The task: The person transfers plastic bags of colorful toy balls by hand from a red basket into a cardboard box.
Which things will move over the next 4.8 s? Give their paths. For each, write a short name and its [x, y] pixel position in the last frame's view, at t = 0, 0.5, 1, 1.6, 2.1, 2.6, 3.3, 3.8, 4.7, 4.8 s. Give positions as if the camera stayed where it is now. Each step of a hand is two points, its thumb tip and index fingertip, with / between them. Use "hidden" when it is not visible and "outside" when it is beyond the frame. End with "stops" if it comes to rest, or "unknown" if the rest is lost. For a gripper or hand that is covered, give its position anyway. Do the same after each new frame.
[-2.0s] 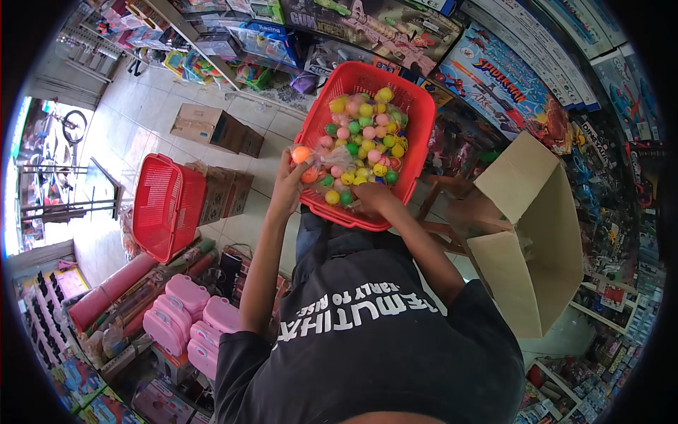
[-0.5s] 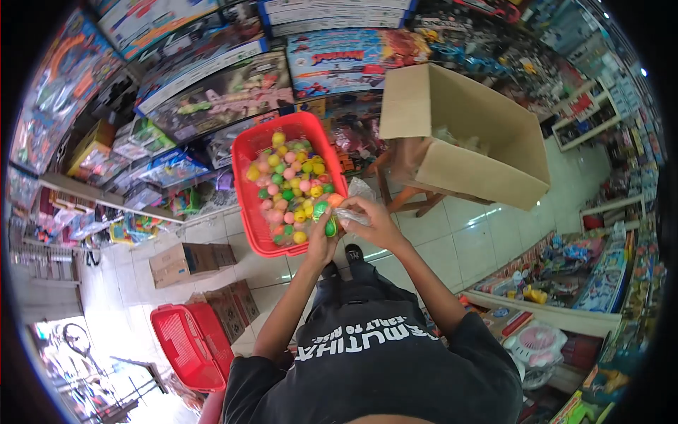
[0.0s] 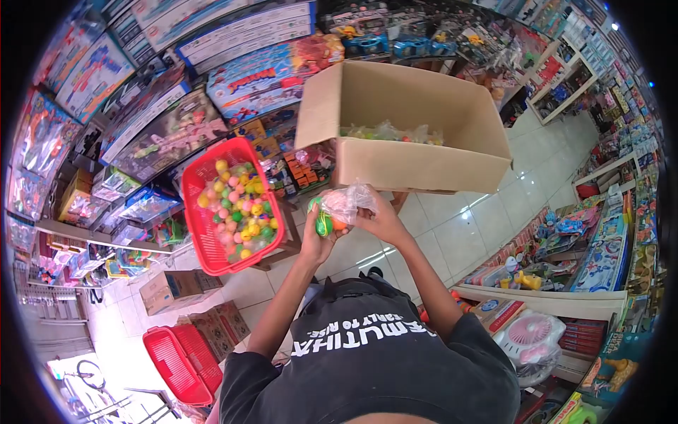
bag of orange balls: [338, 210] [442, 202] [467, 157] [463, 92] [456, 143] [445, 161] [447, 158] stops
bag of green balls: [322, 219] [416, 212] [442, 162] [439, 93] [422, 121] [422, 122] [422, 149] [420, 137] [425, 125] [423, 127]
left hand: [313, 204]/[331, 195] [409, 188]/[434, 192] [444, 145]/[450, 146] [446, 79]/[452, 91] [431, 117]/[430, 121] [430, 125]/[429, 125] [430, 153]/[424, 150] [429, 139]/[424, 142] [431, 122]/[428, 124] [428, 123]/[426, 124]
right hand: [355, 213]/[356, 199] [455, 203]/[449, 200] [484, 161]/[478, 154] [472, 97]/[466, 94] [450, 139]/[450, 135] [443, 149]/[441, 149] [440, 155]/[433, 144] [440, 157]/[431, 144] [434, 150]/[429, 139] [434, 145]/[430, 145]

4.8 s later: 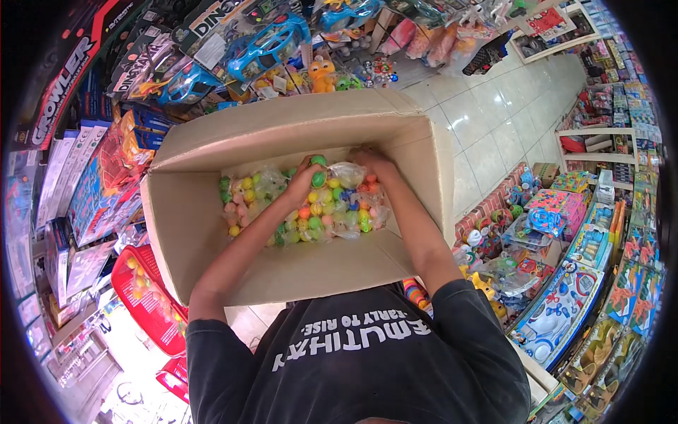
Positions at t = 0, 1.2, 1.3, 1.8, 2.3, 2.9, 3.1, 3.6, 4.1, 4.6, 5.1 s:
bag of green balls: [318, 171] [356, 150] [356, 152] [361, 152] [362, 151] [359, 157] [359, 157] [359, 157] hidden hidden hidden
left hand: [323, 168]/[325, 160] [355, 154]/[350, 150] [354, 156]/[351, 150] [352, 161]/[356, 149] [353, 165]/[357, 149] [333, 198]/[337, 185] [330, 236]/[331, 217] [327, 323]/[333, 316] [301, 320]/[302, 316] [277, 343]/[278, 340] [238, 367]/[237, 360]
right hand: [351, 163]/[349, 157] [361, 153]/[364, 147] [359, 155]/[363, 149] [360, 178]/[363, 155] [359, 174]/[363, 160] [372, 172]/[374, 163] [380, 202]/[372, 191] [394, 326]/[382, 323] [359, 286]/[361, 283] [301, 310]/[301, 307] [243, 345]/[243, 341]

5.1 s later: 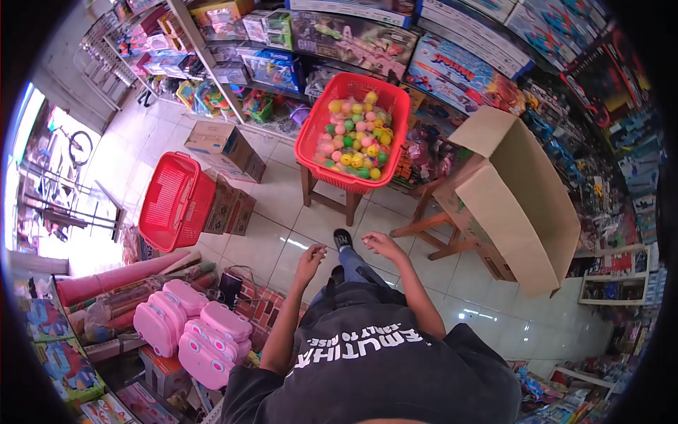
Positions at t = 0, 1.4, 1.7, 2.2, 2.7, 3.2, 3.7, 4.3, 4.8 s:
bag of pale pink balls: hidden [335, 141] [335, 146] [343, 131] [341, 124] [333, 124] [333, 121] [323, 123] [305, 122]
left hand: [321, 251]/[325, 246] [328, 160]/[326, 150] [330, 146]/[329, 135] [333, 137]/[332, 132] [330, 128]/[332, 119] [330, 115]/[333, 107] [338, 126]/[337, 106] [318, 116]/[318, 116] [300, 109]/[304, 116]
right hand: [366, 241]/[363, 241] [332, 155]/[332, 137] [333, 151]/[340, 138] [346, 127]/[344, 129] [349, 117]/[342, 117] [340, 126]/[339, 121] [338, 113]/[336, 107] [323, 102]/[321, 103] [322, 148]/[324, 137]

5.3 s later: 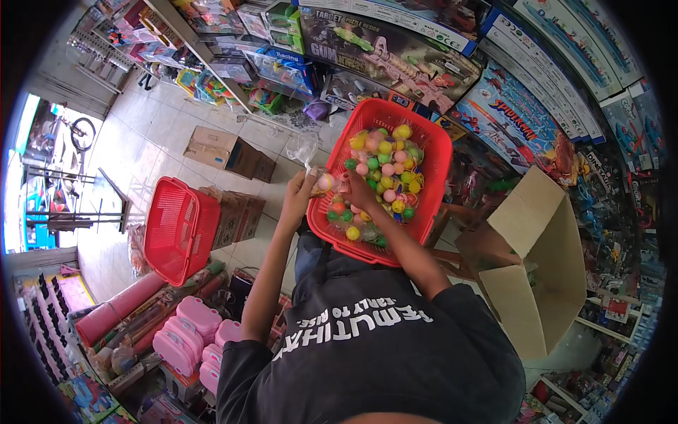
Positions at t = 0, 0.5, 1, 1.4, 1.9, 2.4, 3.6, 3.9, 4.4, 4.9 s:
bag of pale pink balls: [323, 181] [325, 180] [341, 181] [357, 189] [344, 201] [359, 242] [490, 331] [518, 339] [565, 300] [548, 271]
bag of pale pink balls: [345, 185] [363, 185] [366, 185] [373, 197] [358, 219] [369, 266] [494, 357] [513, 356] [564, 329] [550, 287]
left hand: [314, 172]/[323, 177] [315, 172]/[326, 172] [339, 178]/[343, 170] [353, 178]/[370, 178] [350, 206]/[359, 198] [364, 243]/[375, 243] [500, 333]/[501, 329] [525, 344]/[529, 336] [569, 309]/[572, 296] [551, 279]/[550, 271]
right hand: [341, 194]/[345, 173] [369, 177]/[358, 176] [381, 187]/[373, 174] [371, 186]/[370, 180] [360, 205]/[362, 196] [387, 242]/[388, 233] [499, 367]/[504, 358] [514, 367]/[519, 360] [565, 337]/[566, 335] [552, 287]/[555, 282]

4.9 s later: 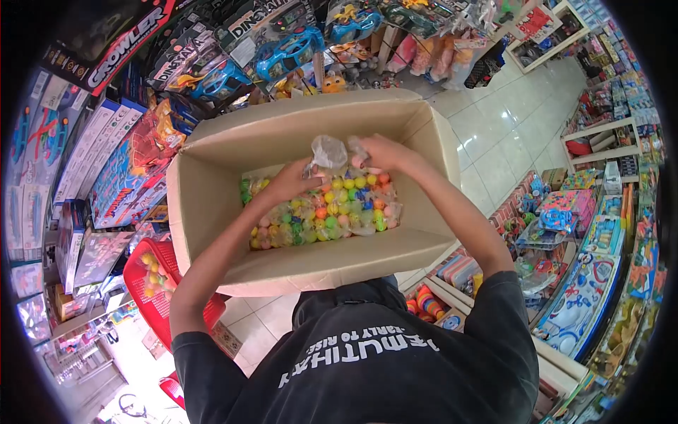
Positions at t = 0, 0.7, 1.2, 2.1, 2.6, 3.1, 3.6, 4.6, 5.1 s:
bag of pale pink balls: [321, 167] [341, 165] [334, 168] [335, 161] [311, 166] [317, 160] stops
bag of pale pink balls: [362, 161] [358, 156] [349, 159] [358, 156] [354, 156] stops
left hand: [321, 178]/[319, 166] [342, 181]/[347, 177] [341, 182]/[346, 177] [334, 163]/[334, 156] [311, 159]/[308, 156] [321, 164]/[317, 157] [321, 166]/[322, 153] [328, 179]/[330, 161] [333, 183]/[330, 159]
right hand: [360, 161]/[361, 149] [365, 162]/[355, 157] [359, 168]/[349, 164] [362, 168]/[355, 160] [338, 174]/[332, 161] [352, 192]/[339, 185] [353, 198]/[341, 187] [356, 188]/[348, 161] [359, 188]/[352, 164]

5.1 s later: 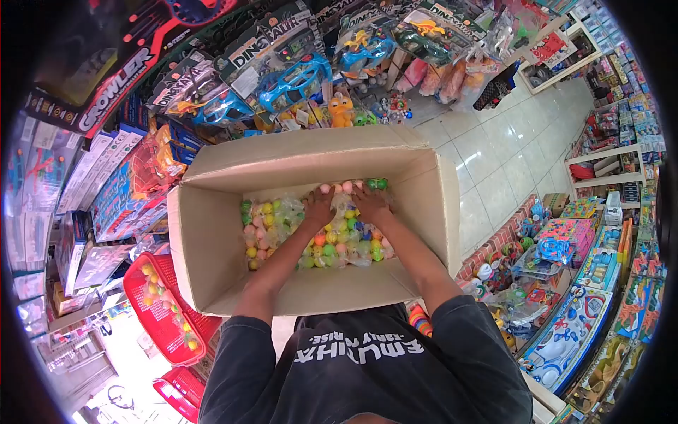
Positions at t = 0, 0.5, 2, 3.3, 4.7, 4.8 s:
bag of yellow balls: hidden hidden hidden [157, 333] [148, 305] [149, 310]
left hand: [333, 212]/[332, 187] [327, 224]/[323, 194] [294, 347]/[295, 345] [164, 359]/[163, 352] [159, 313]/[160, 303] [153, 316]/[157, 306]
right hand: [359, 219]/[353, 194] [359, 211]/[353, 193] [365, 316]/[366, 315] [167, 341]/[168, 337] [152, 312]/[149, 299] [153, 315]/[150, 304]

